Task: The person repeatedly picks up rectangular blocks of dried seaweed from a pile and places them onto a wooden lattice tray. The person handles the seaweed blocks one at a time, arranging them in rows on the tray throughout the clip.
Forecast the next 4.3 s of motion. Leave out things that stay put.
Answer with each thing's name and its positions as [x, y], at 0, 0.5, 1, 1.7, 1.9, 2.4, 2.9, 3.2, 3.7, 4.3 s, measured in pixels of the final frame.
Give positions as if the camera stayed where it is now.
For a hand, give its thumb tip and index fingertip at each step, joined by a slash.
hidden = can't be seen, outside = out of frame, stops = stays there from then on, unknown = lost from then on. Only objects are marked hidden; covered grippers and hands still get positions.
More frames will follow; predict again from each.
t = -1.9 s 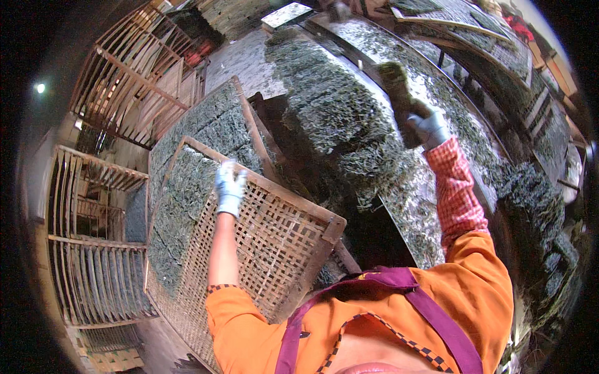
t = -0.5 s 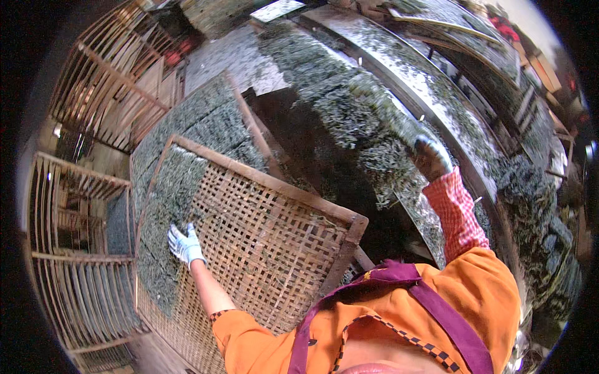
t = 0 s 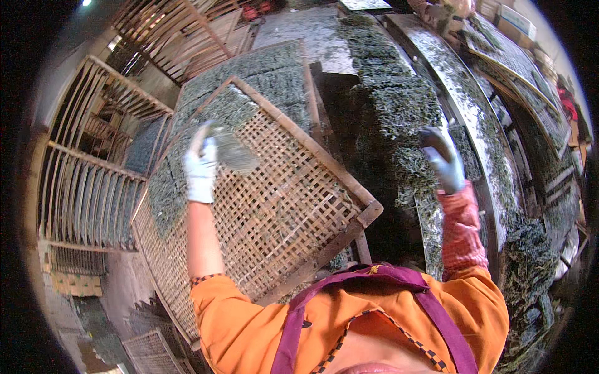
dried seaweed block: [232, 151] [320, 170] [320, 174] [318, 173] [320, 170] [452, 160] [455, 96] [473, 116] hidden hidden
stack of dried seaweed blocks: [225, 112] [225, 112] [218, 115] [210, 127] [216, 150] [334, 192] [392, 191] [407, 191] [390, 192] [397, 196]
left hand: [213, 140]/[211, 123] [271, 112]/[258, 95] [260, 107]/[250, 94] [195, 132]/[196, 121] [184, 169]/[183, 162] [298, 206]/[296, 197] [370, 192]/[379, 184] [383, 184]/[394, 178] [373, 170]/[380, 159] [388, 164]/[379, 133]
right hand: [426, 156]/[429, 133] [337, 200]/[331, 189] [337, 205]/[333, 195] [336, 202]/[328, 191] [338, 196]/[329, 187] [452, 180]/[448, 165] [459, 112]/[461, 101] [452, 163]/[442, 144] [459, 121]/[462, 109] [454, 156]/[453, 141]

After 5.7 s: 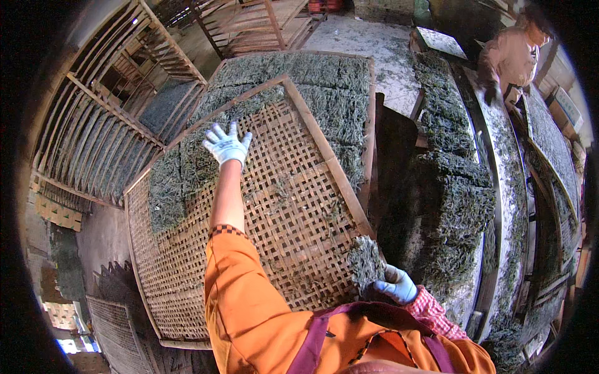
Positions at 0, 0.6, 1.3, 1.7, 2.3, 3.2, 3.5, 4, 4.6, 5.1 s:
dried seaweed block: [365, 265] [370, 265] [518, 240] hidden hidden hidden hidden hidden hidden hidden
stack of dried seaweed blocks: [204, 159] [199, 143] [396, 278] [455, 296] [439, 292] [445, 288] [443, 283] [444, 284] hidden hidden
dried seaweed block: hidden hidden hidden hidden hidden hidden hidden hidden [439, 285] [469, 285]
left hand: [248, 132]/[233, 121] [201, 148]/[208, 126] [359, 310]/[368, 266] [441, 301]/[464, 266] [439, 277]/[450, 240] [443, 262]/[450, 226] [454, 254]/[461, 223] [437, 257]/[442, 238] [323, 165]/[324, 150] [249, 108]/[220, 107]
right hand: [375, 284]/[368, 267] [379, 284]/[371, 262] [515, 255]/[519, 235] [499, 236]/[500, 217] [498, 254]/[506, 239] [496, 247]/[506, 234] [468, 283]/[462, 262] [484, 255]/[492, 243] [447, 307]/[452, 290] [463, 304]/[468, 290]

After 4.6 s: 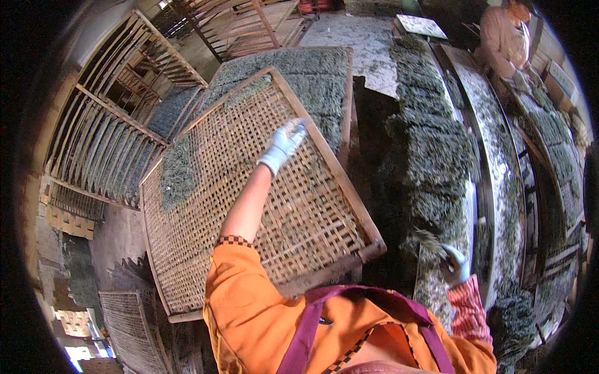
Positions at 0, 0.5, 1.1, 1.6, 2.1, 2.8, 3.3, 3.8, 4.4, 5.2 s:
dried seaweed block: [431, 243] [461, 240] [488, 218] [483, 189] hidden hidden hidden hidden hidden hidden
dried seaweed block: [248, 92] [251, 89] [245, 88] [327, 115] [349, 192] [333, 203] [333, 203] [406, 202] [493, 191] hidden
stack of dried seaweed blocks: [176, 173] [176, 173] [176, 173] [176, 173] [176, 173] [171, 180] [171, 166] [218, 149] [437, 264] [451, 182]
left hand: [304, 132]/[305, 121] [245, 99]/[221, 100] [221, 94]/[215, 92] [280, 89]/[285, 66] [295, 132]/[293, 114] [184, 147]/[184, 139] [177, 147]/[178, 135] [175, 165]/[158, 144] [390, 242]/[404, 206] [407, 147]/[400, 118]
right hand: [441, 265]/[444, 246] [455, 257]/[459, 245] [489, 233]/[496, 221] [494, 176]/[495, 166] [371, 215]/[366, 199] [353, 226]/[356, 213] [352, 225]/[354, 210] [422, 235]/[423, 215] [488, 264]/[493, 240] [487, 251]/[485, 239]

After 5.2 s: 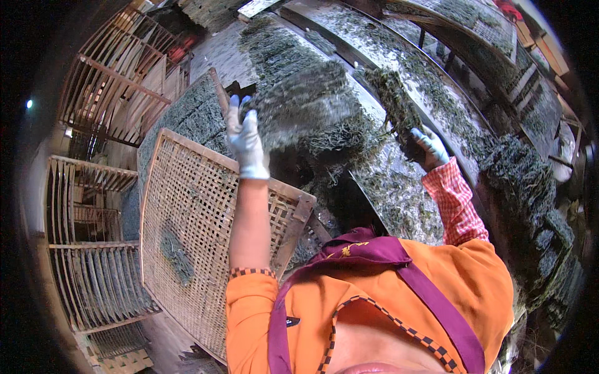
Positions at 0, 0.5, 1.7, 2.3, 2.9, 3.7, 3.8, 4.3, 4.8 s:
dried seaweed block: [176, 252] [176, 252] [176, 252] [179, 256] [168, 240] [337, 154] [339, 153] [349, 151] hidden
dried seaweed block: [395, 108] [386, 82] [346, 82] [359, 70] [391, 91] [362, 62] [359, 66] hidden hidden
dried seaweed block: hidden hidden hidden hidden hidden hidden hidden [368, 104] [388, 84]
left hand: [253, 114]/[237, 98] [264, 110]/[251, 98] [246, 176]/[234, 164] [195, 266]/[180, 279] [171, 266]/[164, 264] [300, 175]/[294, 153] [303, 172]/[296, 150] [311, 152]/[299, 130] [341, 159]/[337, 125]
right hand: [414, 131]/[406, 123] [402, 101]/[396, 94] [357, 105]/[348, 95] [373, 92]/[366, 86] [398, 111]/[391, 104] [372, 70]/[373, 62] [375, 67]/[377, 59] [405, 119]/[399, 105] [417, 105]/[415, 97]

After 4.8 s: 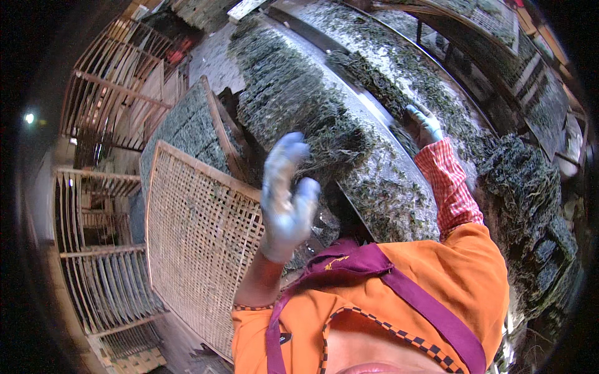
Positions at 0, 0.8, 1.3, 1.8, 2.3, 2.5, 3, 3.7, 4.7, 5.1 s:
dried seaweed block: hidden [317, 151] [356, 80] hidden hidden hidden hidden hidden hidden hidden
dried seaweed block: hidden hidden hidden hidden [303, 100] [333, 49] [355, 83] hidden hidden hidden
left hand: [309, 183]/[299, 151] [313, 265]/[314, 242] [279, 277]/[279, 263] [268, 312]/[273, 306] [259, 328]/[263, 320] [257, 326]/[260, 317] [248, 329]/[252, 317] [247, 326]/[251, 316] [234, 195]/[220, 180] [273, 115]/[270, 108]
right hand: [409, 107]/[407, 97] [352, 157]/[330, 129] [379, 108]/[382, 81] [317, 92]/[292, 70] [342, 90]/[338, 82] [360, 61]/[363, 53] [340, 143]/[326, 124] [347, 120]/[339, 112] [327, 108]/[301, 87] [350, 118]/[345, 106]

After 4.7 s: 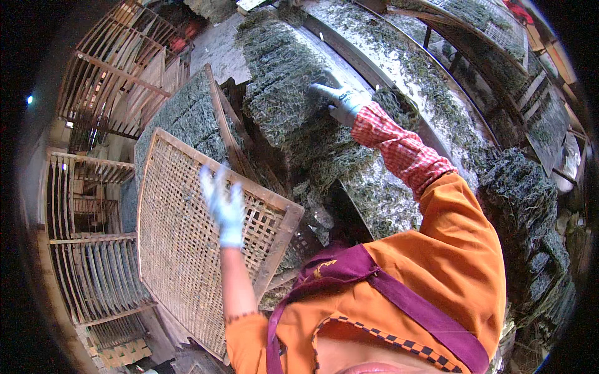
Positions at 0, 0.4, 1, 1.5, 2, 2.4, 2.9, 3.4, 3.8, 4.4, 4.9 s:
woven bamboo lattice tray: [201, 236] [201, 236] [201, 236] [201, 236] [213, 237] [200, 253] [156, 294] outside outside outside hidden
dried seaweed block: hidden [316, 115] [323, 107] [350, 56] hidden hidden hidden hidden hidden hidden hidden
stack of dried seaweed blocks: hidden hidden hidden hidden hidden hidden hidden hidden [221, 251] [219, 236] [308, 190]
dried seaweed block: hidden hidden hidden hidden hidden hidden hidden hidden hidden [205, 240] [217, 218]
left hand: [235, 189]/[222, 173] [280, 109]/[277, 102] [289, 127]/[287, 106] [261, 274]/[277, 269] [241, 336]/[245, 321] [226, 337]/[223, 327] outside outside [238, 337]/[238, 327] [220, 254]/[228, 246] [205, 243]/[211, 226]
right hand: [336, 107]/[313, 83] [359, 119]/[355, 106] [373, 138]/[372, 103] [370, 76]/[370, 66] [267, 174]/[259, 155] [258, 169]/[264, 163] [222, 216]/[222, 220] outside [244, 307]/[237, 303] [255, 242]/[250, 218] [336, 207]/[334, 186]

